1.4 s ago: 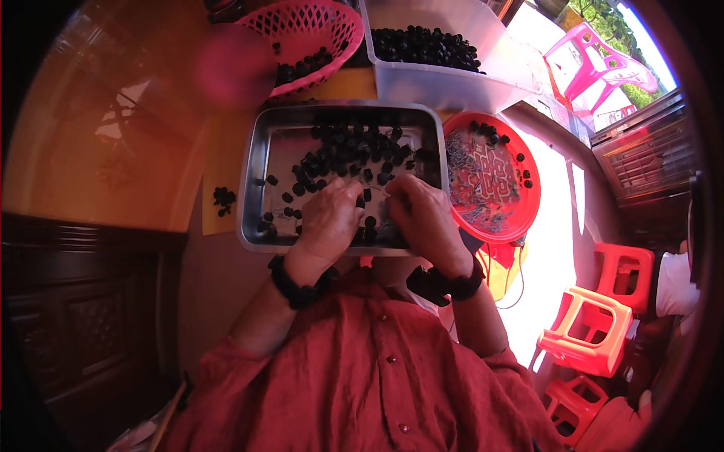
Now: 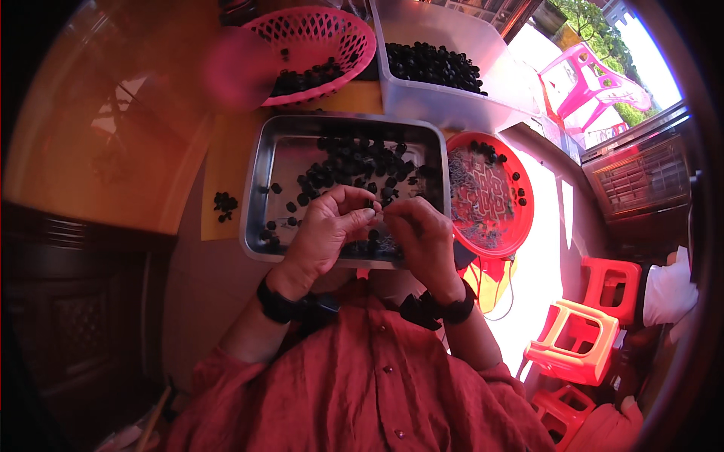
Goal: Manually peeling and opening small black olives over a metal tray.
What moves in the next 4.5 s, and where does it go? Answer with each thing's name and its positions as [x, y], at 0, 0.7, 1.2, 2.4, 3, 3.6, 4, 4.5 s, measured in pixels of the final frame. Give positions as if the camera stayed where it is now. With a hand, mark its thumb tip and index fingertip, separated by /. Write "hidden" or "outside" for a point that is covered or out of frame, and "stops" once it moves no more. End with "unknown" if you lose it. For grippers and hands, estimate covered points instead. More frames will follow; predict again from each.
small black olive: [374, 208] [389, 210] [399, 211] [384, 218] [367, 208] [374, 208] [374, 212] [379, 212]
left hand: [368, 211]/[371, 197] [374, 224]/[383, 213] [399, 224]/[407, 205] [376, 223]/[378, 210] [354, 207]/[363, 196] [364, 212]/[370, 196] [366, 217]/[371, 200] [374, 218]/[374, 199]
right hand: [392, 219]/[391, 210] [395, 226]/[397, 219] [414, 207]/[406, 210] [412, 209]/[410, 201] [395, 220]/[396, 208] [387, 221]/[392, 211] [385, 224]/[389, 211] [391, 215]/[389, 211]

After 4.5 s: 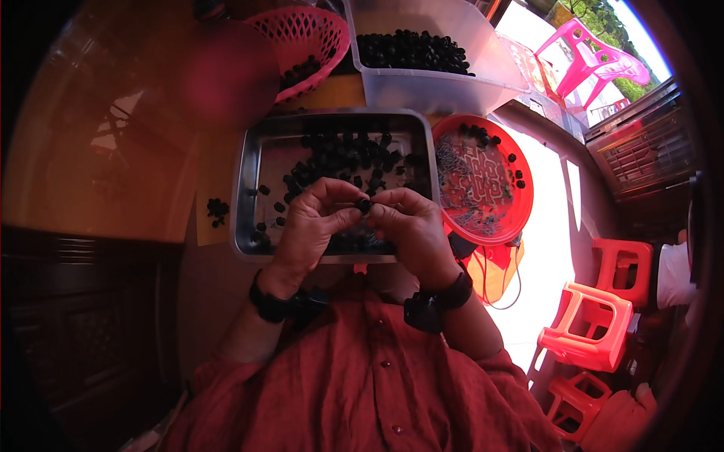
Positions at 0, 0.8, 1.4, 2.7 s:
left hand: [358, 212]/[356, 192] [370, 213]/[355, 182] [367, 214]/[355, 189] [363, 221]/[367, 203]
right hand: [375, 208]/[374, 203] [387, 204]/[384, 206] [383, 208]/[387, 208] [394, 233]/[391, 228]

